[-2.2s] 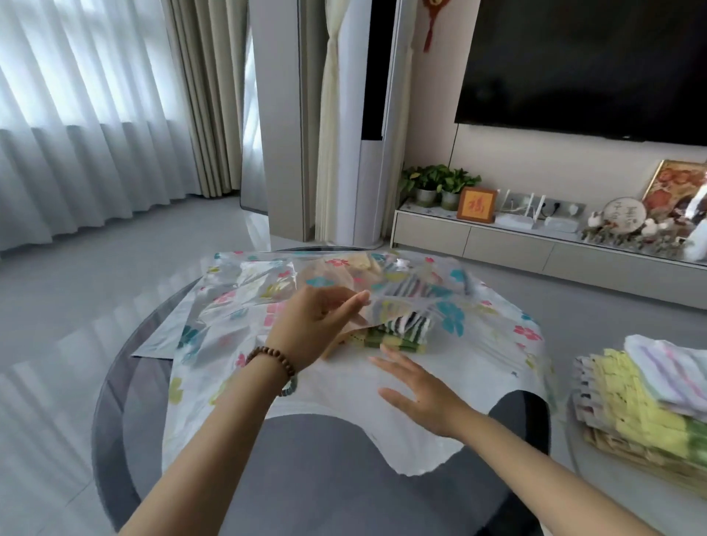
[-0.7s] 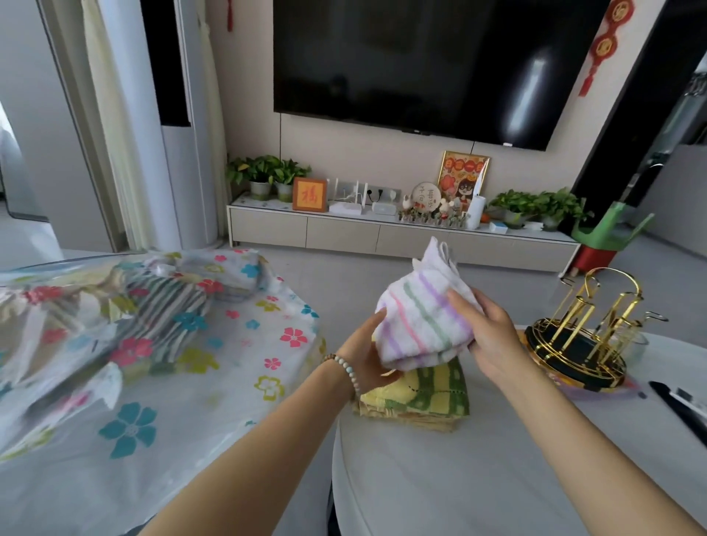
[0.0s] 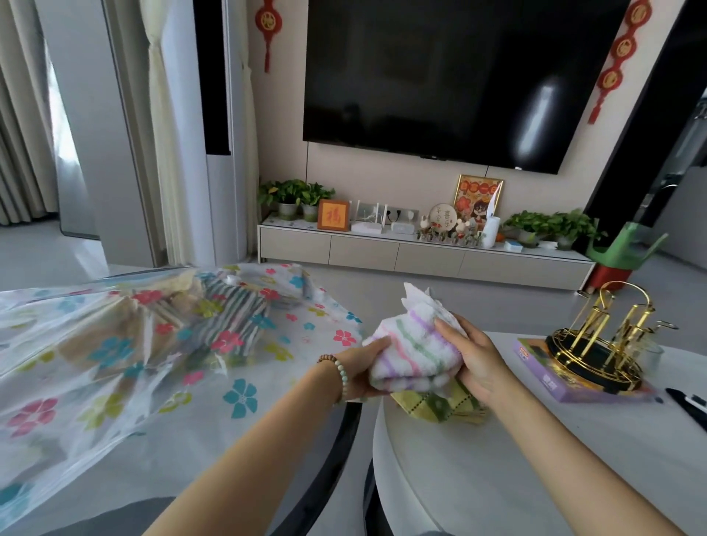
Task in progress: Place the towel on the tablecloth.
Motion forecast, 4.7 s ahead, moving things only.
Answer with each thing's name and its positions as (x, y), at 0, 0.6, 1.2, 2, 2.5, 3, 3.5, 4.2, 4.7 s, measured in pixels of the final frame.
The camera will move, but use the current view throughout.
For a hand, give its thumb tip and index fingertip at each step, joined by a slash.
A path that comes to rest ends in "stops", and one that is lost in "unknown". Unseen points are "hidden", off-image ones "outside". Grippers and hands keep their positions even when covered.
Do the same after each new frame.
floral plastic storage bag: (166, 365) (166, 365) (156, 367) (166, 359) (148, 371) (180, 364) (174, 364) (176, 344) (166, 352)
white towel with pastel stripes: (414, 345) (243, 352) (232, 468) (209, 363) hidden hidden hidden (217, 364) (217, 364)
yellow and green checked towel: (436, 402) (436, 402) (436, 402) (436, 402) (424, 369) (446, 352) (438, 345) (201, 451) (268, 322)
left hand: (393, 336)/(396, 353) (237, 325)/(237, 310) (128, 401)/(111, 419) (174, 335)/(169, 310) (285, 369)/(283, 325) (307, 373)/(301, 333) (297, 374)/(291, 333) (145, 295)/(155, 308) (160, 295)/(166, 307)
right hand: (434, 322)/(431, 313) (292, 318)/(260, 331) (247, 421)/(223, 434) (230, 391)/(240, 377) (424, 362)/(437, 340) (479, 339)/(476, 353) (442, 326)/(442, 329) (204, 385)/(179, 393) (261, 345)/(274, 330)

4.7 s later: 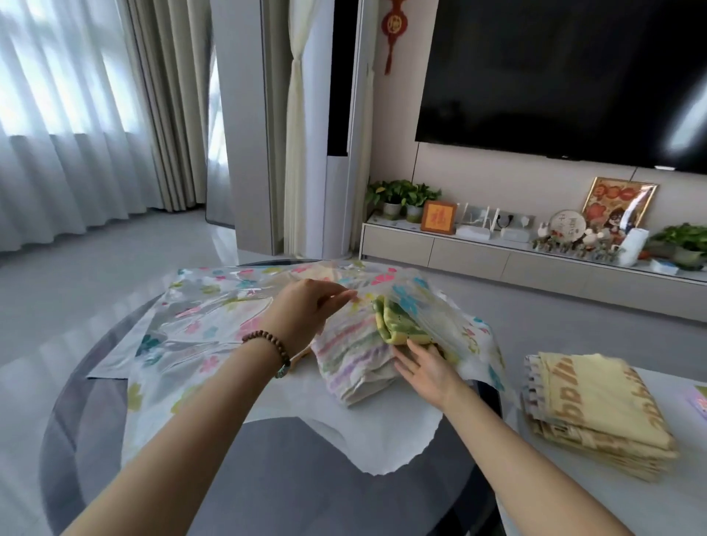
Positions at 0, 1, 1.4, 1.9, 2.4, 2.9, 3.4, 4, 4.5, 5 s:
floral plastic storage bag: (320, 337) (379, 349) (379, 349) (379, 349) (312, 346) (323, 336) (311, 350) stops
yellow towel with orange letters: (602, 398) (614, 397) (618, 389) (566, 372) (413, 501) (304, 369) (297, 400) stops
white towel with red and blue stripes: hidden hidden hidden hidden (591, 399) (591, 399) (591, 399) (591, 399) (591, 400) (612, 378)
left hand: (353, 289)/(350, 300) (580, 391)/(554, 377) (590, 388)/(570, 387) (450, 398)/(433, 319) (292, 349)/(285, 362) (282, 313)/(282, 320) (346, 364)/(341, 317) (578, 403)/(550, 372) (586, 413)/(569, 405) (596, 357)/(577, 338)
right hand: (404, 344)/(411, 331) (645, 405)/(648, 410) (613, 373)/(609, 377) (593, 354)/(561, 348) (425, 448)/(400, 448) (317, 348)/(311, 342) (382, 413)/(373, 387) (648, 431)/(643, 413) (623, 388)/(619, 390) (630, 348)/(615, 348)

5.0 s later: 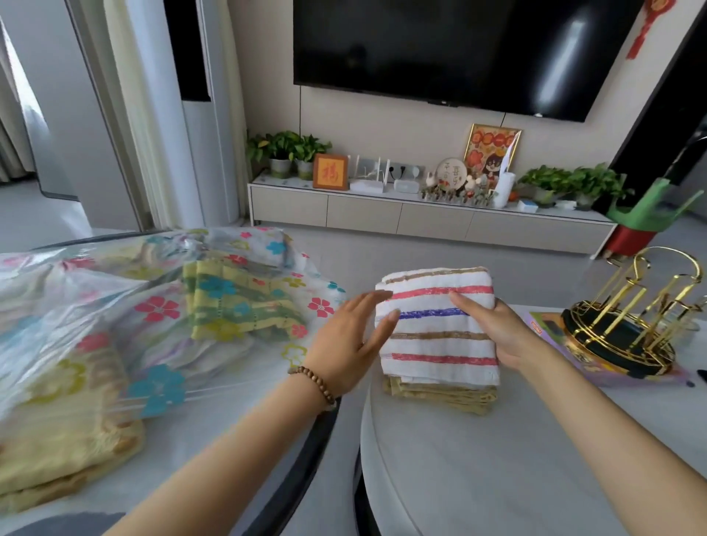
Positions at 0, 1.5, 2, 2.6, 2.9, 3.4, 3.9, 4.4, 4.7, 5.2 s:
floral plastic storage bag: (149, 343) (173, 335) (173, 335) (151, 340) (151, 340) (151, 340) (151, 340) (151, 340) (151, 340) (163, 325)
white towel with red and blue stripes: (439, 326) (84, 385) (69, 318) (54, 306) stops
yellow towel with orange band: hidden (430, 350) (430, 350) (430, 350) (430, 350) (430, 350) (434, 348) (343, 344) (185, 425) outside
left hand: (397, 313)/(393, 292) outside outside outside/(4, 333) (242, 374)/(242, 322) (422, 367)/(410, 349) (426, 367)/(417, 368) (302, 329)/(317, 330) outside/(33, 356) outside
right hand: (447, 293)/(441, 294) (114, 373)/(161, 346) (5, 436)/(58, 380) (141, 486)/(125, 436) (326, 455)/(314, 418) (474, 361)/(485, 359) (449, 333)/(450, 332) (399, 311)/(366, 326) (237, 382)/(217, 389) outside/(60, 513)

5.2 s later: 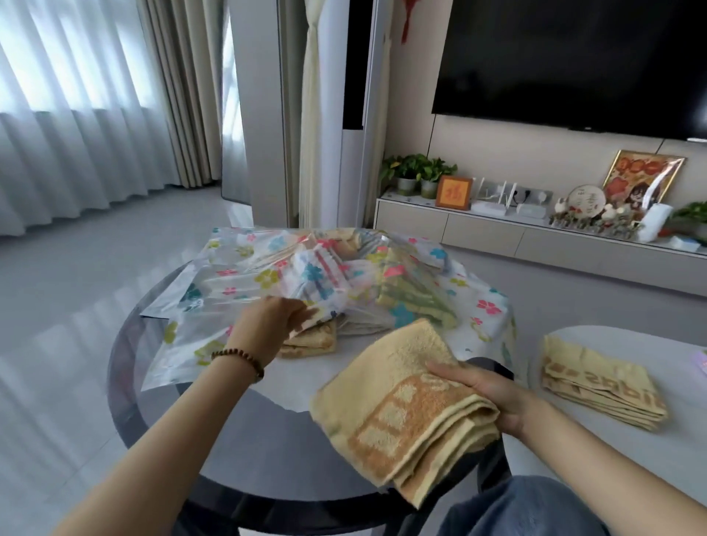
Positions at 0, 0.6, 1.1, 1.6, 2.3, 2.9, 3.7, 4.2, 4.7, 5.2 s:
floral plastic storage bag: (331, 304) (337, 307) (316, 314) (316, 314) (316, 314) (316, 314) (315, 302) (342, 299) (344, 304) (334, 288)
yellow towel with orange band: (403, 409) (363, 331) (383, 323) stops
yellow towel with orange letters: (602, 381) (602, 381) (602, 381) (602, 381) (635, 331) (412, 381) (394, 349) (383, 331) (390, 325) (367, 290)
left hand: (311, 305)/(297, 319) (321, 279)/(313, 282) (435, 345)/(433, 290) (597, 373)/(568, 350) (586, 334)/(570, 357) (410, 386)/(401, 373) (391, 337)/(390, 334) (376, 323)/(358, 312) (343, 297)/(362, 292) (309, 286)/(328, 282)
right hand: (431, 375)/(405, 378) (393, 320)/(419, 307) (488, 402)/(472, 368) (633, 381)/(648, 386) (667, 321)/(639, 318) (451, 358)/(432, 359) (449, 285)/(424, 284) (416, 309)/(393, 329) (360, 373)/(352, 353) (343, 334)/(349, 331)

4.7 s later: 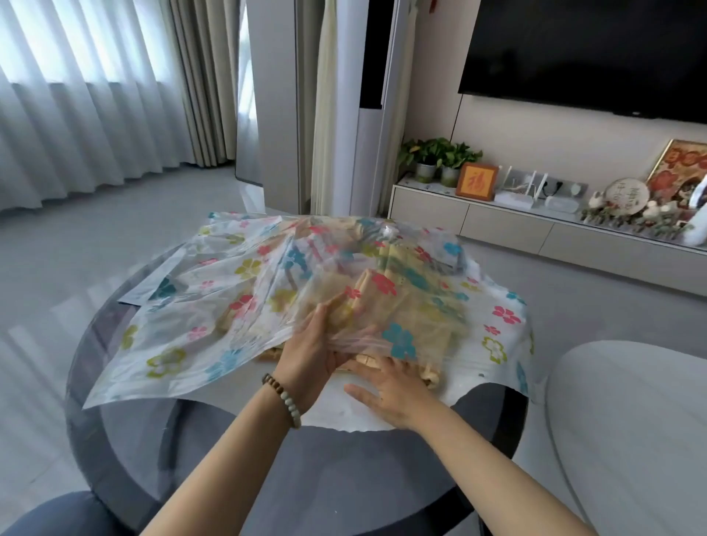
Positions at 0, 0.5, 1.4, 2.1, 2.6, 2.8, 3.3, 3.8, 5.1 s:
floral plastic storage bag: (326, 309) (318, 289) (306, 307) (306, 307) (306, 307) (318, 310) (345, 306) (349, 306) (357, 309)
yellow towel with orange letters: (387, 332) (364, 287) (343, 313) stops
left hand: (326, 301)/(351, 294) (290, 284)/(313, 280) (338, 396)/(322, 352) (317, 402)/(288, 359) (437, 393)/(434, 409) (472, 390)/(476, 399) (514, 386)/(512, 417) (514, 392)/(513, 411) (477, 379)/(470, 408)
right hand: (347, 385)/(341, 360) (334, 336)/(344, 332) (416, 382)/(412, 358) (339, 415)/(335, 390) (505, 381)/(501, 380) (510, 385)/(496, 388) (495, 371)/(488, 376) (501, 371)/(480, 370) (526, 382)/(529, 407)

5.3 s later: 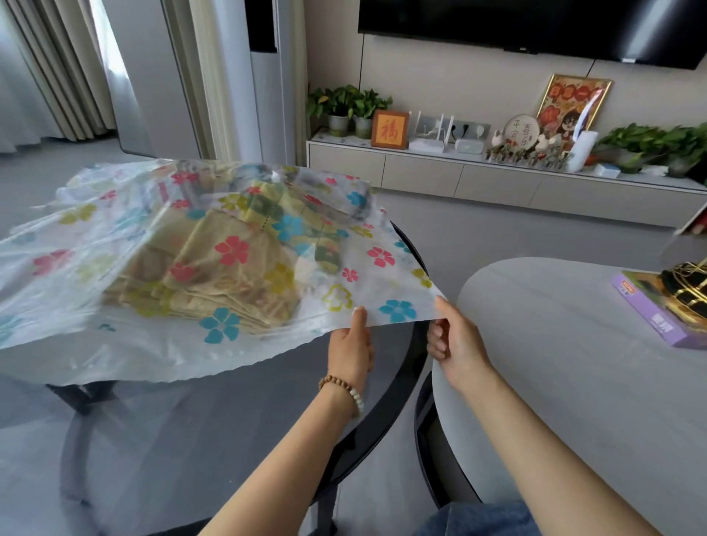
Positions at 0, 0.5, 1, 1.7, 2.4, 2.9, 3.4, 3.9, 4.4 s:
floral plastic storage bag: (215, 260) (194, 262) (195, 260) (187, 261) (187, 268) (182, 272) (178, 273) (168, 273) (210, 271)
left hand: (362, 309)/(354, 341) (329, 312)/(318, 348) (302, 312)/(292, 349) (229, 319)/(221, 361) (158, 341)/(155, 382) (89, 357)/(82, 406) outside outside outside
right hand: (428, 299)/(419, 314) (398, 303)/(396, 310) (324, 301)/(325, 309) (254, 311)/(259, 325) (168, 336)/(179, 361) (91, 354)/(97, 386) (57, 360)/(56, 392) outside/(7, 400) outside

